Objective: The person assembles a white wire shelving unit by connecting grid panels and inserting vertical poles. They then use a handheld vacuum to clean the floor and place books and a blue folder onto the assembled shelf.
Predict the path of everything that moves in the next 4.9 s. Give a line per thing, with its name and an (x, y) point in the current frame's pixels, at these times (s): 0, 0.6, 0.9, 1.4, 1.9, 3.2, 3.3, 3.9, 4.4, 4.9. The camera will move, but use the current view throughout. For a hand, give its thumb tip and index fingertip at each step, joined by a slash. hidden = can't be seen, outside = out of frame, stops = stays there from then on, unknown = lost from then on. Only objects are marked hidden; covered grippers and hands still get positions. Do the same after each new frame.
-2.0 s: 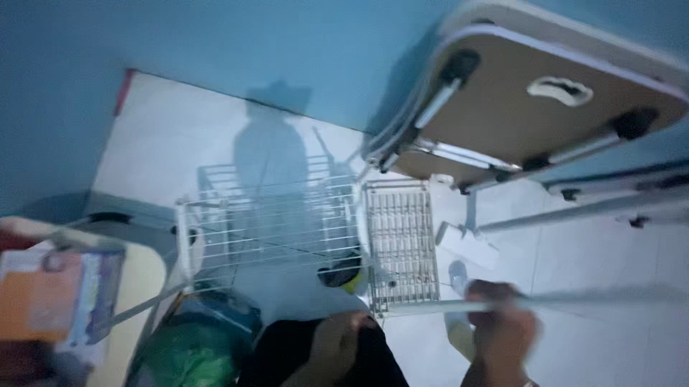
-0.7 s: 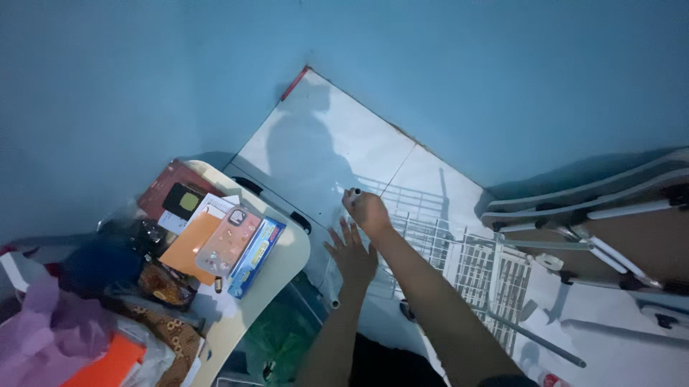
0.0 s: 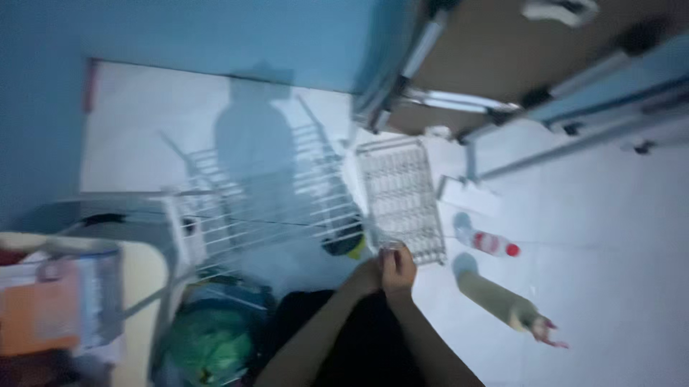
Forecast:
white wire shelf panel: (401, 202) (401, 202) (406, 205) (412, 145) (274, 203) (316, 218) (314, 220) (295, 230) (279, 225) (279, 226)
left hand: (392, 274)/(390, 258) (390, 263)/(386, 258) (396, 235)/(382, 221) (360, 233)/(356, 207) (86, 352)/(90, 298) (97, 213)/(109, 187) (107, 213)/(112, 192) (131, 294)/(147, 277) (154, 306)/(152, 293) (153, 305)/(151, 293)
right hand: (381, 247)/(378, 243) (400, 243)/(408, 234) (412, 238)/(424, 229) (445, 220)/(451, 215) (279, 262)/(290, 231) (50, 189)/(87, 196) (47, 191)/(84, 200) outside/(10, 195) (72, 377)/(68, 338) (73, 384)/(36, 345)

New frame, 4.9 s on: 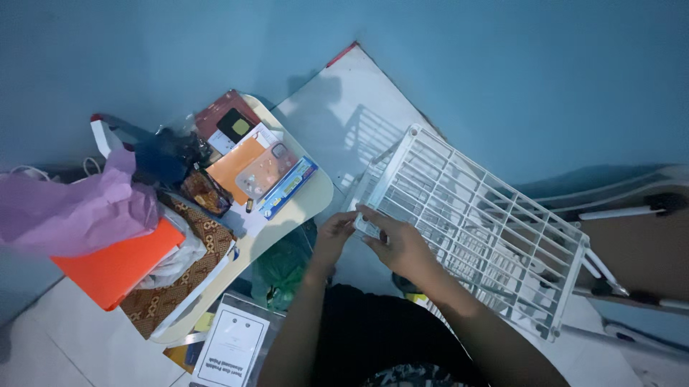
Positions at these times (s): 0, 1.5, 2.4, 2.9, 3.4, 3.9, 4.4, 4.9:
white wire shelf panel: (472, 231) (412, 186) (422, 194) (407, 199) (399, 196) (397, 198) (400, 211) (401, 219)
left hand: (353, 227)/(356, 217) (570, 293)/(608, 276) (560, 298)/(596, 281) (631, 209)/(622, 200) (628, 208)/(622, 201) (618, 206)/(608, 199) (607, 221)/(606, 189) (614, 316)/(602, 281)
right hand: (363, 244)/(360, 206) (534, 286)/(527, 274) (565, 261)/(555, 251) (561, 214)/(566, 203) (556, 215)/(556, 207) (573, 217)/(568, 205) (585, 239)/(565, 240) (562, 311)/(538, 298)

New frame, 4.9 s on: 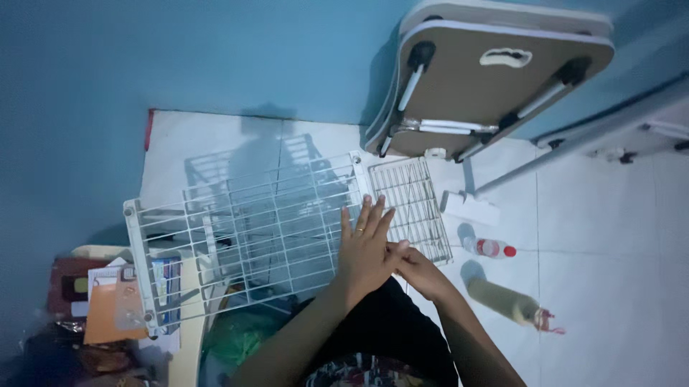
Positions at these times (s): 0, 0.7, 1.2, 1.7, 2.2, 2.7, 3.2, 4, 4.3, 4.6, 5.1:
white wire shelf panel: (254, 243) (291, 212) stops
white wire shelf panel: (409, 212) (409, 212) (409, 212) (408, 230) (402, 241) (393, 246) (404, 243) (414, 212) stops
white pole: hidden hidden hidden hidden (436, 213) (448, 216) (440, 219) (443, 200) (507, 135) (490, 148) (493, 156)
white pole: hidden hidden hidden hidden hidden hidden hidden (422, 206) (365, 176) (409, 172) (411, 167)
white pole: hidden hidden hidden hidden hidden hidden hidden (412, 207) (359, 171) (401, 167) (405, 163)
white pole: hidden hidden hidden hidden hidden hidden hidden (400, 190) (345, 154) (390, 146) (394, 145)
left hand: (405, 241)/(390, 210) (445, 230)/(433, 202) (409, 263)/(408, 256) (390, 241)/(387, 238) (385, 253)/(382, 253) (393, 262)/(387, 256) (417, 255)/(412, 249) (441, 224)/(433, 211) (368, 174)/(375, 179) (404, 159)/(411, 163) (409, 156)/(415, 158)
right hand: (387, 252)/(375, 247) (428, 242)/(418, 230) (414, 253)/(420, 245) (409, 264)/(422, 247) (405, 279)/(419, 261) (452, 238)/(456, 235) (444, 234)/(447, 231) (452, 234)/(437, 209) (452, 165)/(439, 179) (453, 162)/(449, 177) (452, 164)/(452, 177)

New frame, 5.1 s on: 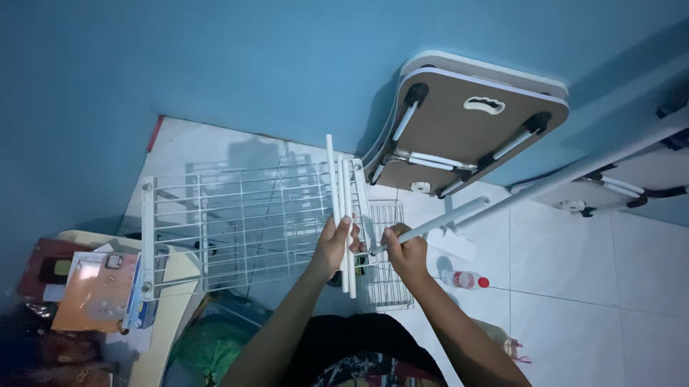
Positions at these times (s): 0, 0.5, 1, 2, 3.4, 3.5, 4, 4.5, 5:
white pole: (431, 226) (422, 235) (389, 259) (403, 294) stops
white pole: (349, 228) (347, 225) (339, 230) (385, 146) (362, 211) stops
white pole: (343, 224) (341, 219) (333, 225) (317, 177) (45, 365) (73, 358) (99, 303) (100, 334) (81, 353)
white pole: (335, 204) (333, 199) (321, 205) (304, 161) outside outside (11, 359) (1, 368) outside
left hand: (347, 218)/(355, 219) (345, 213)/(352, 217) (333, 217)/(339, 217) (319, 172)/(324, 175) outside/(30, 376) outside/(23, 368) (96, 361)/(85, 367) (79, 374)/(77, 368) outside
right hand: (387, 230)/(387, 242) (379, 234)/(381, 241) (371, 257)/(368, 248) (357, 167)/(364, 163) outside outside (64, 363)/(71, 358) (71, 377)/(77, 371) outside/(66, 375)

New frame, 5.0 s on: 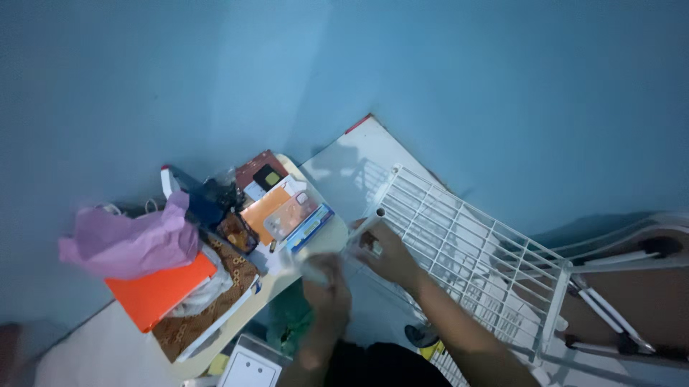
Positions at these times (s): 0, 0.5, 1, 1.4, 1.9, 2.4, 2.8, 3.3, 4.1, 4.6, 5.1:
white wire shelf panel: (461, 353) (461, 353) (461, 353) (461, 353) (461, 353) (461, 353) (461, 353) (461, 353) (498, 348) outside outside
white pole: (310, 271) (537, 161) (460, 124) (429, 135) (416, 116) stops
left hand: (337, 263)/(337, 263) (426, 219)/(405, 188) (413, 193)/(399, 165) (414, 193)/(400, 168) (425, 220)/(414, 188) (454, 235)/(445, 208) outside (507, 366)/(503, 362) (511, 340)/(492, 322) (642, 352)/(630, 341) outside
right hand: (361, 251)/(361, 235) (481, 170)/(464, 175) (438, 131)/(432, 139) (412, 144)/(413, 146) (429, 202)/(448, 178) (473, 229)/(492, 211) outside/(624, 366) (520, 358)/(526, 353) (522, 368)/(532, 371) outside outside

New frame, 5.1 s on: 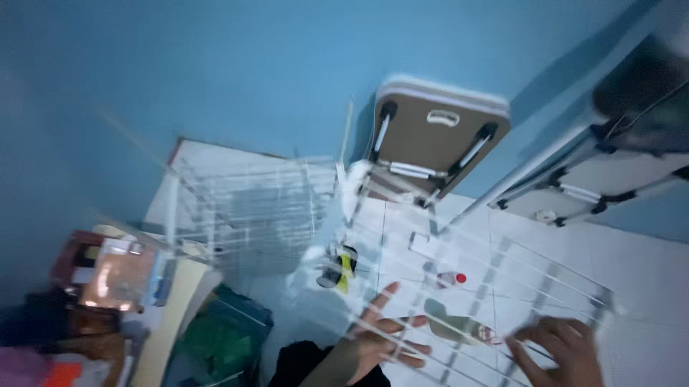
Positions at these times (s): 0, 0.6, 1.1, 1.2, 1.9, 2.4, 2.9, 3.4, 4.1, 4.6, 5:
white wire shelf panel: (447, 296) (224, 332) (208, 312) (207, 312) (275, 293) (271, 299) (273, 286) (263, 268) (245, 269) (246, 267) (243, 264)
left hand: (390, 328)/(391, 289) (206, 384)/(215, 321) outside/(185, 350) outside/(186, 354) (161, 245)/(168, 231) (153, 233)/(172, 225) (164, 224)/(181, 219) (162, 317)/(176, 301) (158, 320)/(161, 306) (161, 319)/(167, 304) (162, 322)/(171, 305)
right hand: (509, 346)/(517, 337) (179, 286)/(182, 240) (75, 230)/(113, 234) (69, 229)/(104, 237) (120, 225)/(157, 238) (124, 229)/(166, 239) (148, 219)/(169, 219) (132, 354)/(135, 319) (132, 353)/(121, 314) (130, 349)/(98, 318) (141, 347)/(105, 321)

